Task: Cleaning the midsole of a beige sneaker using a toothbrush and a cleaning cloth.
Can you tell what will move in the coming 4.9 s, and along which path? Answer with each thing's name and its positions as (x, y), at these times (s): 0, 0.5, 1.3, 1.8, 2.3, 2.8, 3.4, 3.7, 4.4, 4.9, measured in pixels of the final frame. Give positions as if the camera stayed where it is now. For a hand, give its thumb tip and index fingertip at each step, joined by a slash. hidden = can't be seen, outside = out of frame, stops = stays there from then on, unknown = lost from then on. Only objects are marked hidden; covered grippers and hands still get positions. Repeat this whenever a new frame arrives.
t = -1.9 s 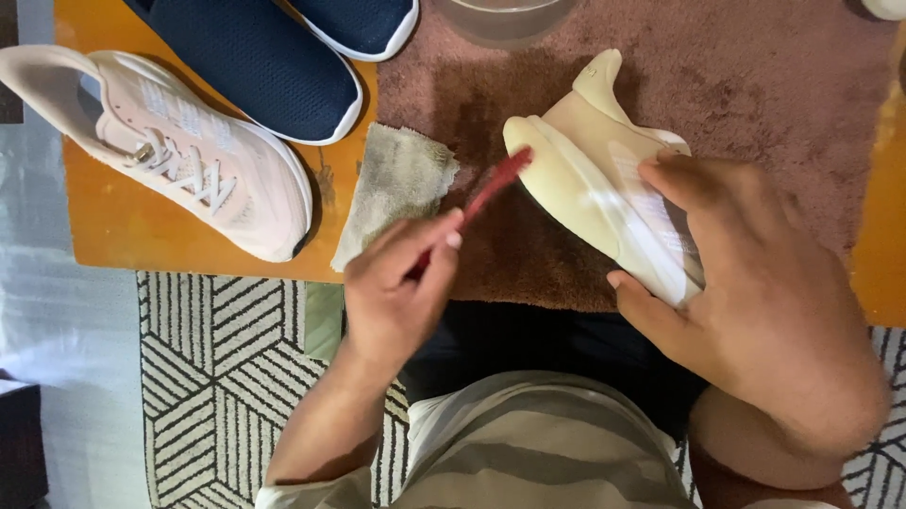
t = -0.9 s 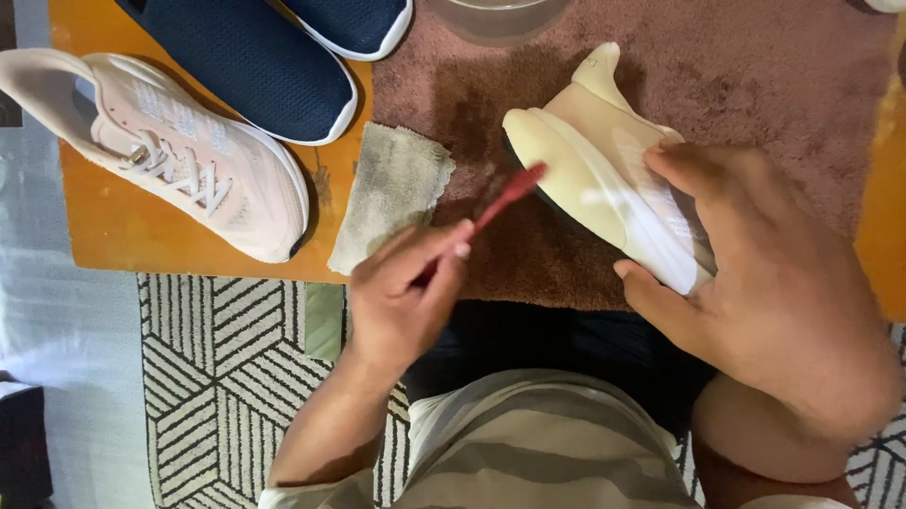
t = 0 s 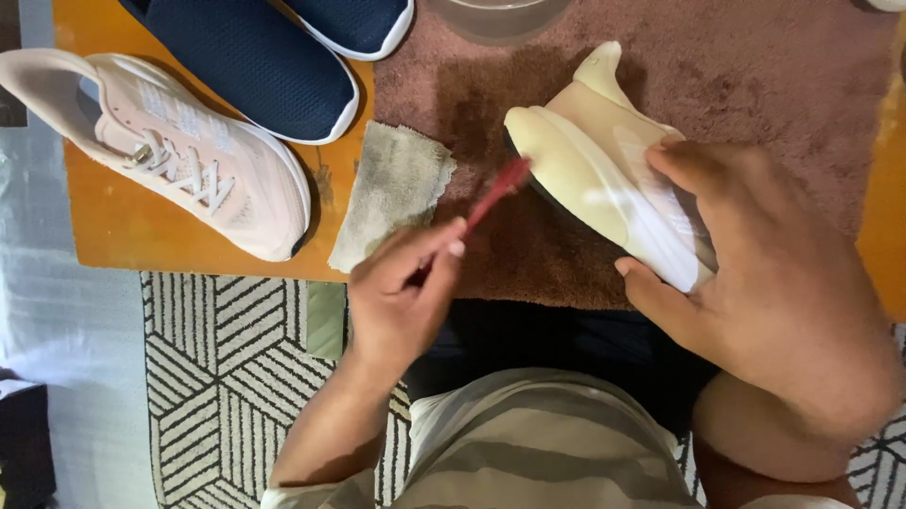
beige sneaker: (638, 189) (639, 190) (637, 192) (639, 190) (611, 214) stops
red toothbrush: (471, 221) (488, 245) (489, 246) (477, 231) (447, 215) (443, 208) (465, 224) (460, 217) (491, 263) (482, 248)
left hand: (456, 254)/(454, 228) (470, 268)/(473, 247) (474, 272)/(477, 252) (457, 256)/(461, 237) (425, 244)/(431, 219) (417, 244)/(428, 213) (436, 261)/(455, 225) (435, 252)/(447, 217) (463, 288)/(478, 262) (456, 284)/(468, 245)
right hand: (633, 274)/(661, 156) (632, 273)/(659, 153) (634, 276)/(658, 159) (632, 275)/(661, 159) (593, 300)/(631, 192) (592, 298)/(623, 199) (588, 304)/(627, 195) (594, 296)/(624, 196) (582, 302)/(626, 191) (589, 305)/(624, 190)

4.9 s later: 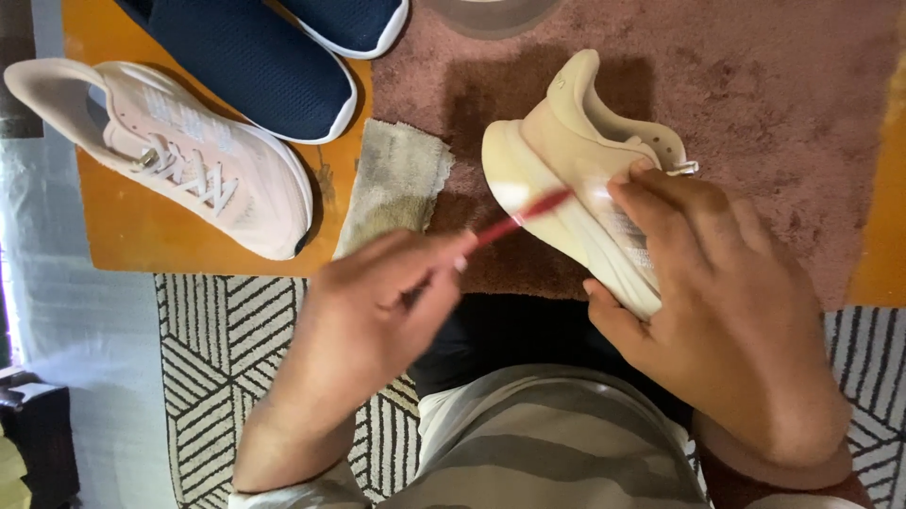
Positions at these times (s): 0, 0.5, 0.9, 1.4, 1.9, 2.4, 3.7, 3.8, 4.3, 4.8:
beige sneaker: (607, 206) (610, 206) (611, 205) (609, 204) (612, 204) (622, 188) (624, 192) (623, 192) (622, 193) (613, 196)
red toothbrush: (478, 240) (471, 227) (474, 235) (434, 202) (443, 208) (448, 197) (472, 232) (463, 223) (485, 249) (495, 261)
left hand: (453, 277)/(463, 237) (444, 258)/(458, 226) (446, 271)/(462, 231) (413, 235)/(422, 205) (420, 240)/(433, 214) (433, 229)/(438, 198) (455, 261)/(455, 238) (448, 255)/(446, 229) (462, 273)/(468, 252) (473, 289)/(482, 269)
right hand: (589, 296)/(621, 179) (591, 294)/(628, 180) (592, 294)/(628, 180) (593, 290)/(627, 179) (600, 288)/(630, 180) (618, 280)/(642, 161) (624, 277)/(646, 158) (622, 275)/(645, 154) (614, 278)/(640, 163) (604, 286)/(633, 174)

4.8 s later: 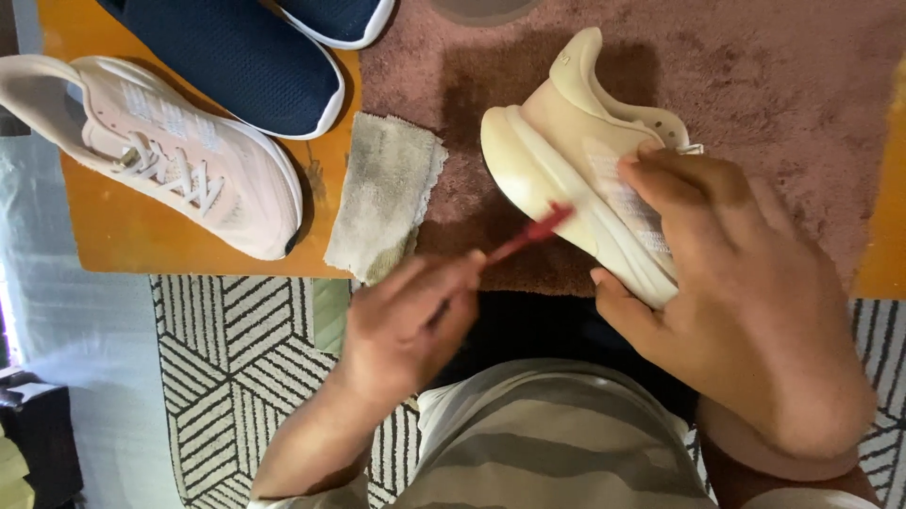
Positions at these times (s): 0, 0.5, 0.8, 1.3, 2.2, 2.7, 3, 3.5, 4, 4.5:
red toothbrush: (490, 259) (468, 236) (463, 234) (501, 266) (495, 259) (447, 194) (466, 194) (457, 229) stops
grey cleaning cloth: (384, 192) (384, 192) (384, 192) (384, 192) (384, 192) (384, 192) (384, 192) (397, 178) (389, 160) (371, 173)
left hand: (468, 287)/(477, 268) (446, 263)/(448, 246) (447, 258)/(446, 238) (480, 288)/(484, 271) (471, 279)/(480, 259) (441, 235)/(439, 199) (464, 239)/(455, 204) (432, 211)/(378, 170) (388, 196)/(374, 172) (372, 172)/(360, 126)
right hand: (603, 283)/(632, 167) (602, 287)/(629, 167) (609, 280)/(627, 164) (607, 280)/(635, 161) (605, 281)/(635, 186) (611, 282)/(636, 161) (615, 280)/(637, 158) (612, 282)/(637, 161) (602, 280)/(633, 160) (597, 285)/(627, 174)

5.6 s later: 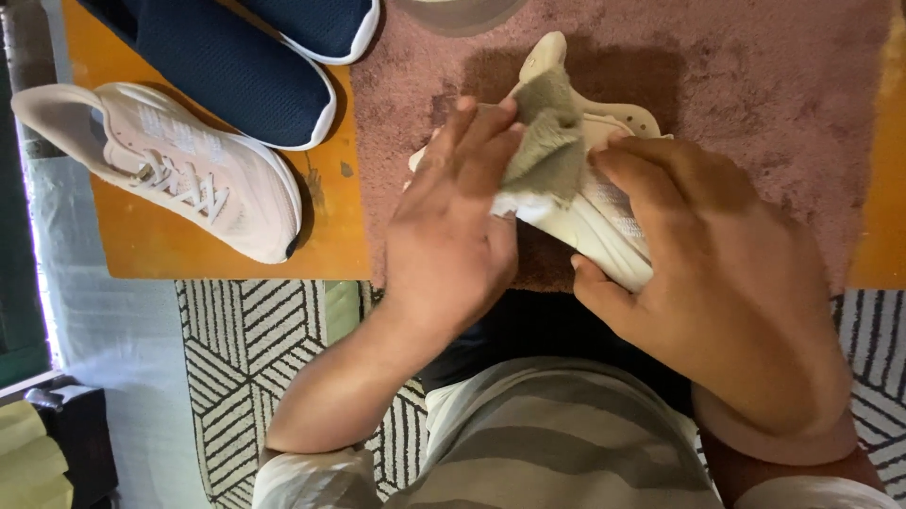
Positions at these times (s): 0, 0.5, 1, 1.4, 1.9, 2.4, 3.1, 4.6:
beige sneaker: (602, 198) (618, 199) (587, 184) (589, 190) (592, 184) (572, 161) (582, 189) (586, 182)
grey cleaning cloth: (535, 148) (537, 190) (581, 274) (384, 159) (511, 165) (552, 228) (388, 119) (390, 106)
left hand: (481, 196)/(516, 136) (507, 220)/(553, 179) (533, 305)/(588, 264) (370, 212)/(374, 166) (480, 209)/(501, 156) (515, 262)/(559, 223) (375, 142)/(394, 165) (361, 124)/(384, 88)
right hand: (588, 262)/(601, 164) (577, 274)/(630, 134) (660, 211)/(633, 143) (572, 269)/(617, 158) (577, 253)/(624, 147) (567, 283)/(622, 144) (564, 268)/(613, 151) (571, 266)/(628, 134)

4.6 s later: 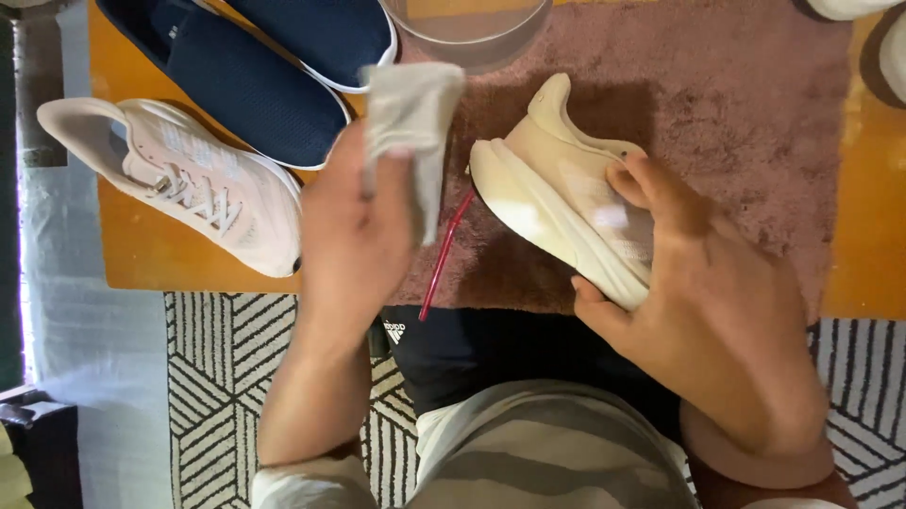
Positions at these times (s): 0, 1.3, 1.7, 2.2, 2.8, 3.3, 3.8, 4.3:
beige sneaker: (589, 209) (592, 206) (582, 218) (567, 226) (567, 220) (619, 219) (625, 216) (793, 123)
red toothbrush: (447, 240) (447, 240) (447, 240) (450, 235) (453, 227) (458, 222) (450, 226) (445, 224)
grey cleaning cloth: (413, 134) (435, 285) (379, 237) (360, 232) stops
left hand: (391, 149)/(410, 118) (410, 298)/(438, 269) (346, 207)/(331, 171) (452, 288)/(439, 249) (447, 262)/(442, 242) (459, 242)/(444, 215) (446, 243)/(444, 226) (435, 245)/(436, 237)
right hand: (573, 286)/(627, 168) (576, 267)/(622, 175) (583, 290)/(613, 201) (559, 309)/(592, 214) (572, 296)/(572, 220) (520, 238)/(555, 135) (519, 215)/(518, 130) (809, 229)/(818, 203)

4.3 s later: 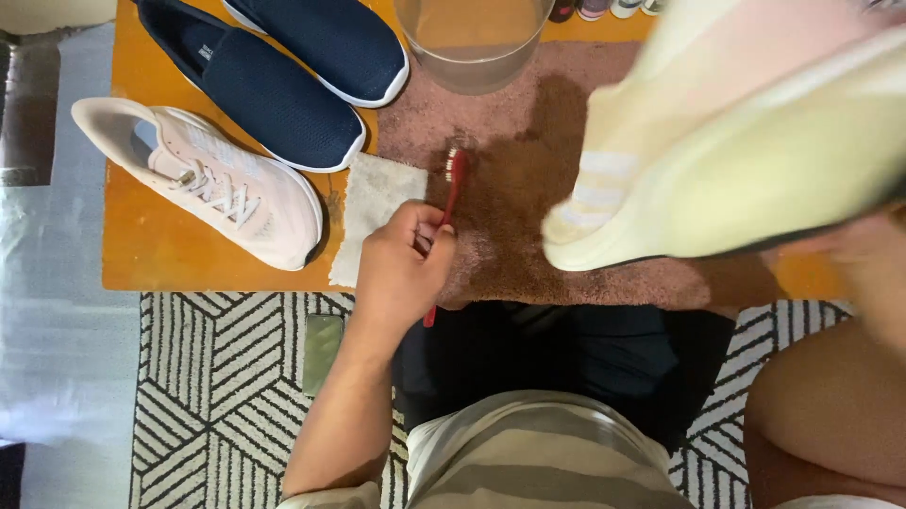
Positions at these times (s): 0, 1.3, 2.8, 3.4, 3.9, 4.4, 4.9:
beige sneaker: (736, 148) (614, 178) (615, 169) (615, 170) (610, 170) (590, 152) (590, 169)
red toothbrush: (446, 223) (423, 215) (424, 12) (399, 33) (390, 152) (392, 188) (393, 191)
left hand: (444, 231)/(444, 226) (430, 221)/(427, 205) (364, 20)/(396, 22) (385, 46)/(375, 46) (383, 174)/(393, 155) (382, 203)/(395, 179) (385, 208)/(393, 179)
right hand: (759, 237)/(763, 216) (664, 269)/(728, 165) (654, 222)/(650, 206) (652, 225)/(647, 208) (637, 236)/(645, 195) (586, 208)/(593, 135) (523, 217)/(533, 147)

